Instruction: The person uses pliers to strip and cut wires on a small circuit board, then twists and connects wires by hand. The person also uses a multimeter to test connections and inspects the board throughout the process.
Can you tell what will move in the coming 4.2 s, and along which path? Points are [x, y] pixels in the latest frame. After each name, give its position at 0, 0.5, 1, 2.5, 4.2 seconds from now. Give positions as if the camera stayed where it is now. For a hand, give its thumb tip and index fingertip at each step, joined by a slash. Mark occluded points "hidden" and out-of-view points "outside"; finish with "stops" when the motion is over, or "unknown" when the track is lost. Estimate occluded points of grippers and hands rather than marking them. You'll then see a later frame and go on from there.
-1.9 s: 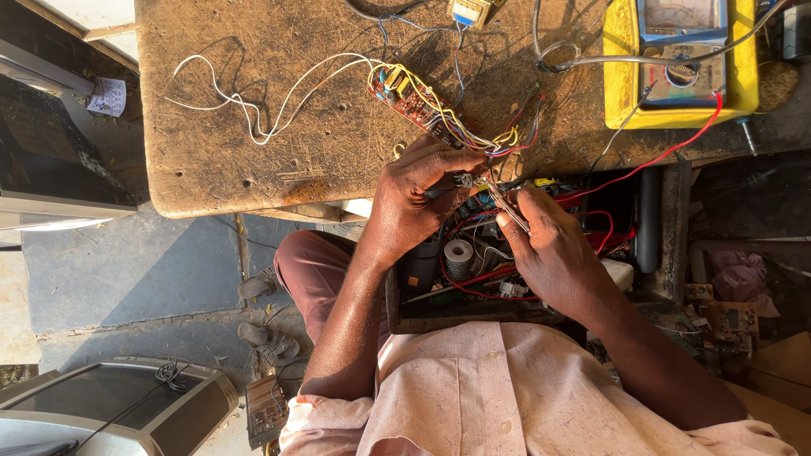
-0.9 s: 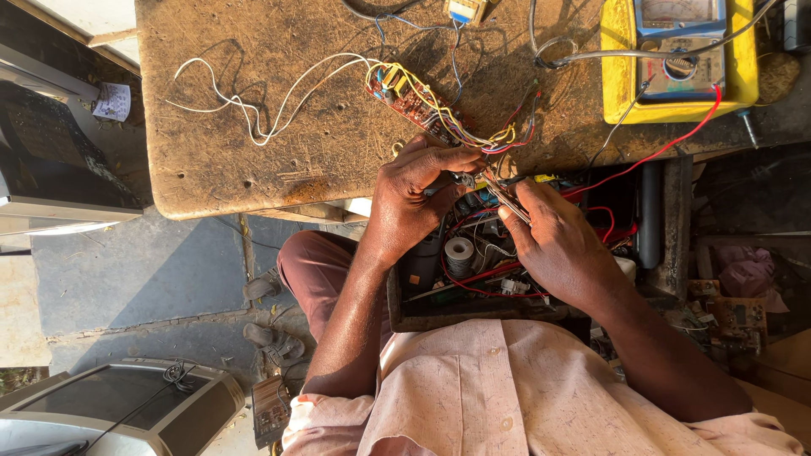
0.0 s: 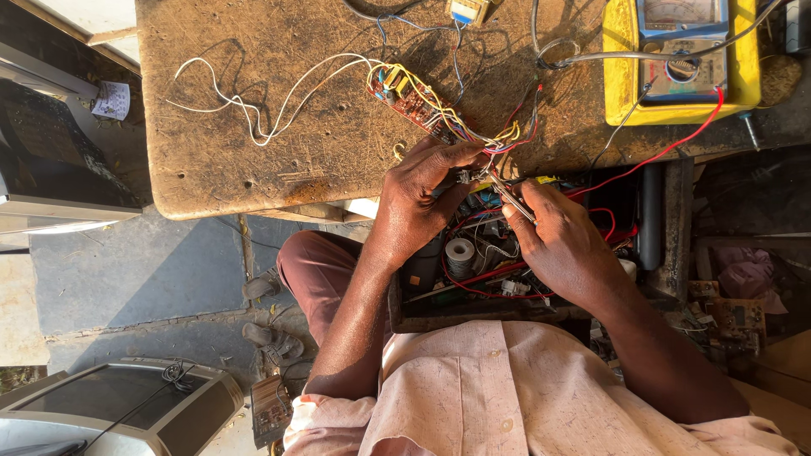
blue and red handled wire cutter pliers: [514, 203] [513, 201] [525, 209] [515, 209] [544, 267]
left hand: [475, 187]/[479, 149] [477, 186]/[479, 148] [475, 186]/[477, 140] [478, 193]/[481, 143] [68, 255]/[42, 251]
right hand: [505, 210]/[521, 205] [502, 208]/[516, 203] [509, 221]/[510, 222] [502, 217]/[505, 199] [540, 268]/[543, 255]

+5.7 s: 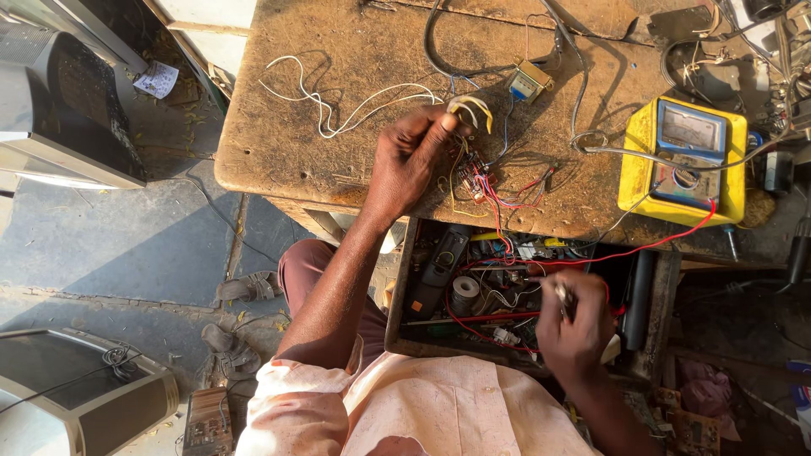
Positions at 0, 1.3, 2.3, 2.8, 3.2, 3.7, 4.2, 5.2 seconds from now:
blue and red handled wire cutter pliers: [564, 300] [549, 190] [558, 180] [559, 180] [558, 171] [586, 161] [587, 145] [626, 142]
small circuit board with attached wires: [466, 165] [496, 146] [505, 152] [512, 155] [505, 148] [493, 151] [483, 152] [478, 146]
left hand: [451, 124]/[462, 127] [378, 77]/[394, 76] [407, 141]/[406, 112] [492, 162]/[482, 169] [495, 211]/[502, 198] [493, 217]/[492, 203] [495, 222]/[511, 196] [491, 216]/[506, 197]
right hand: [547, 281]/[561, 280] [527, 182]/[543, 161] [537, 173]/[553, 154] [535, 176]/[557, 169] [535, 172]/[558, 167] [554, 175]/[566, 154] [561, 151]/[569, 136] [605, 151]/[605, 128]

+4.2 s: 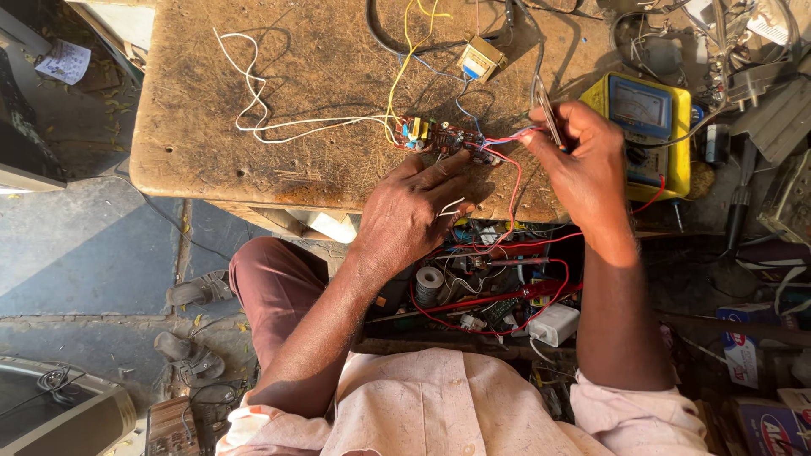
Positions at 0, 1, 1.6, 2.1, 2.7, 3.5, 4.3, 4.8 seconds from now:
blue and red handled wire cutter pliers: [553, 127] [592, 123] [528, 147] [522, 125] [558, 132] [524, 156] [552, 144] [551, 123]
small circuit board with attached wires: [450, 139] [445, 136] [451, 136] [448, 131] [447, 129] [450, 136] [479, 129] [481, 123]
left hand: [465, 211]/[480, 184] [460, 206]/[475, 184] [469, 203]/[471, 179] [464, 194]/[466, 172] [467, 192]/[468, 168] [451, 204]/[463, 169] [469, 124]/[478, 97] [477, 87]/[478, 71]
right hand: [527, 134]/[534, 118] [570, 132]/[571, 109] [513, 148]/[517, 132] [513, 133]/[522, 112] [534, 130]/[545, 110] [499, 164]/[514, 131] [529, 142]/[537, 127] [530, 122]/[534, 119]

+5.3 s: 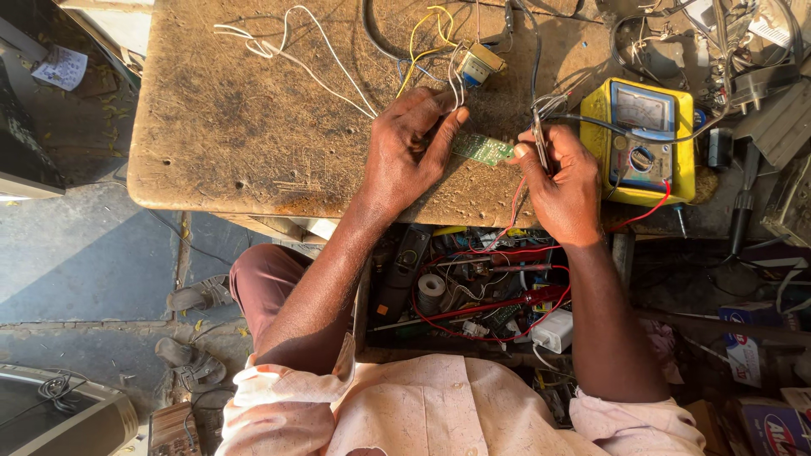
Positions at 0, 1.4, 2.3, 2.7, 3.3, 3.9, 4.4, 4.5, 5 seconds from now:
blue and red handled wire cutter pliers: [541, 146] [539, 306] [520, 292] [500, 282] [496, 278] [513, 273] [560, 259] [541, 281] [551, 291]
small circuit board with attached wires: [469, 146] [458, 184] stops
left hand: [462, 116]/[457, 105] [446, 242]/[442, 209] [460, 255]/[465, 245] [464, 264]/[473, 254] [465, 264]/[475, 255] [511, 278]/[488, 253] [501, 259]/[474, 252] [506, 267]/[487, 241] [488, 260]/[488, 246]
right hand: [521, 150]/[524, 142] [531, 295]/[508, 282] [506, 282]/[514, 270] [491, 272]/[501, 251] [487, 271]/[499, 270] [500, 267]/[508, 263] [540, 253]/[528, 256] [541, 259]/[521, 264] [530, 297]/[532, 284]

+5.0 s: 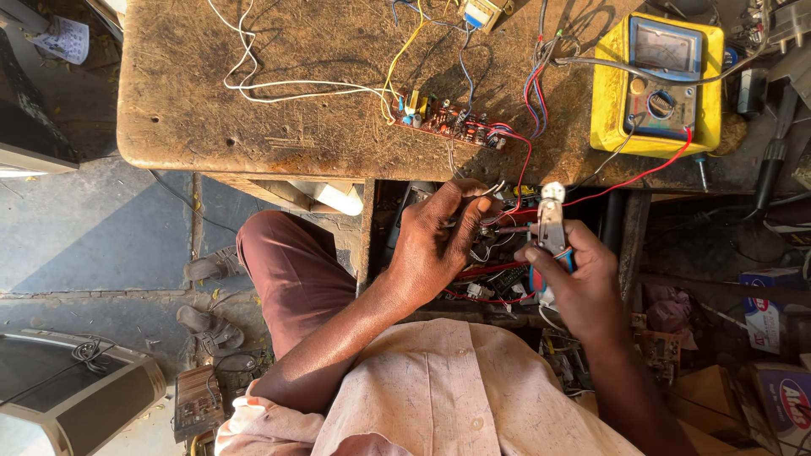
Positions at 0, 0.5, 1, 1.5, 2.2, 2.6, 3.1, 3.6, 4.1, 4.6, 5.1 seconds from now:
blue and red handled wire cutter pliers: [551, 241] [525, 238] [522, 235] [523, 225] [544, 201] [523, 222] [503, 199] [474, 165] stops
small circuit board with attached wires: [451, 123] [451, 123] [451, 123] [451, 123] [451, 123] [451, 123] [456, 112] [454, 107] [462, 103] [468, 100] [473, 97]
left hand: [484, 206]/[484, 192] [493, 221]/[499, 209] [495, 223]/[503, 213] [511, 236]/[505, 204] [510, 210]/[490, 203] [509, 254]/[492, 181] [422, 132]/[415, 44] [419, 127]/[419, 60] [414, 128]/[424, 61] [414, 124]/[424, 62] [416, 116]/[425, 58]
right hand: [530, 249]/[533, 235] [516, 236]/[529, 214] [514, 234]/[524, 216] [519, 233]/[525, 225] [531, 210]/[535, 208] [518, 232]/[528, 222] [498, 227]/[515, 201] [492, 145]/[504, 107] [509, 137]/[517, 109] [514, 129]/[524, 99] [520, 122]/[530, 96]

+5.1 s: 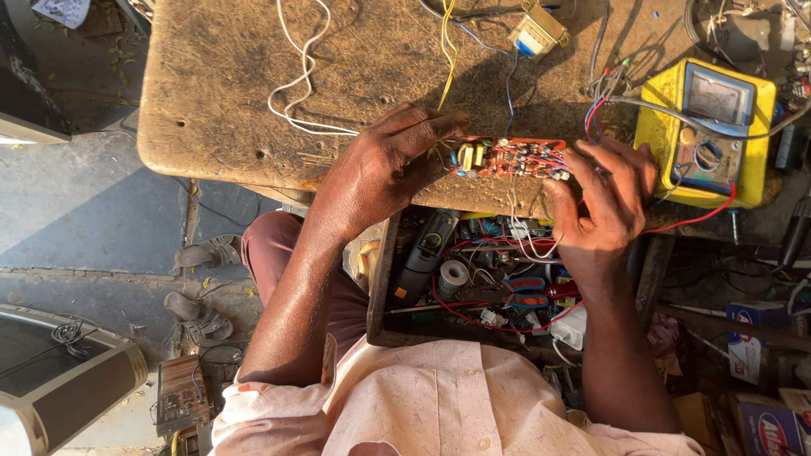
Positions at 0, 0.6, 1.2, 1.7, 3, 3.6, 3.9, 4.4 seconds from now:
small circuit board with attached wires: [509, 158] [512, 155] [513, 152] [511, 155] [546, 155] [547, 151] [547, 153] [553, 148]
left hand: [447, 170]/[465, 117] [441, 157]/[463, 106] [454, 170]/[468, 125] [473, 188]/[471, 120] [493, 157]/[526, 105] [499, 154]/[531, 100] [512, 156]/[528, 103] [510, 145]/[538, 99]
right hand: [550, 179]/[565, 158] [552, 177]/[571, 151] [555, 170]/[572, 150] [541, 175]/[561, 158] [568, 194]/[599, 162] [570, 188]/[607, 155] [569, 190]/[604, 158] [578, 184]/[618, 152]

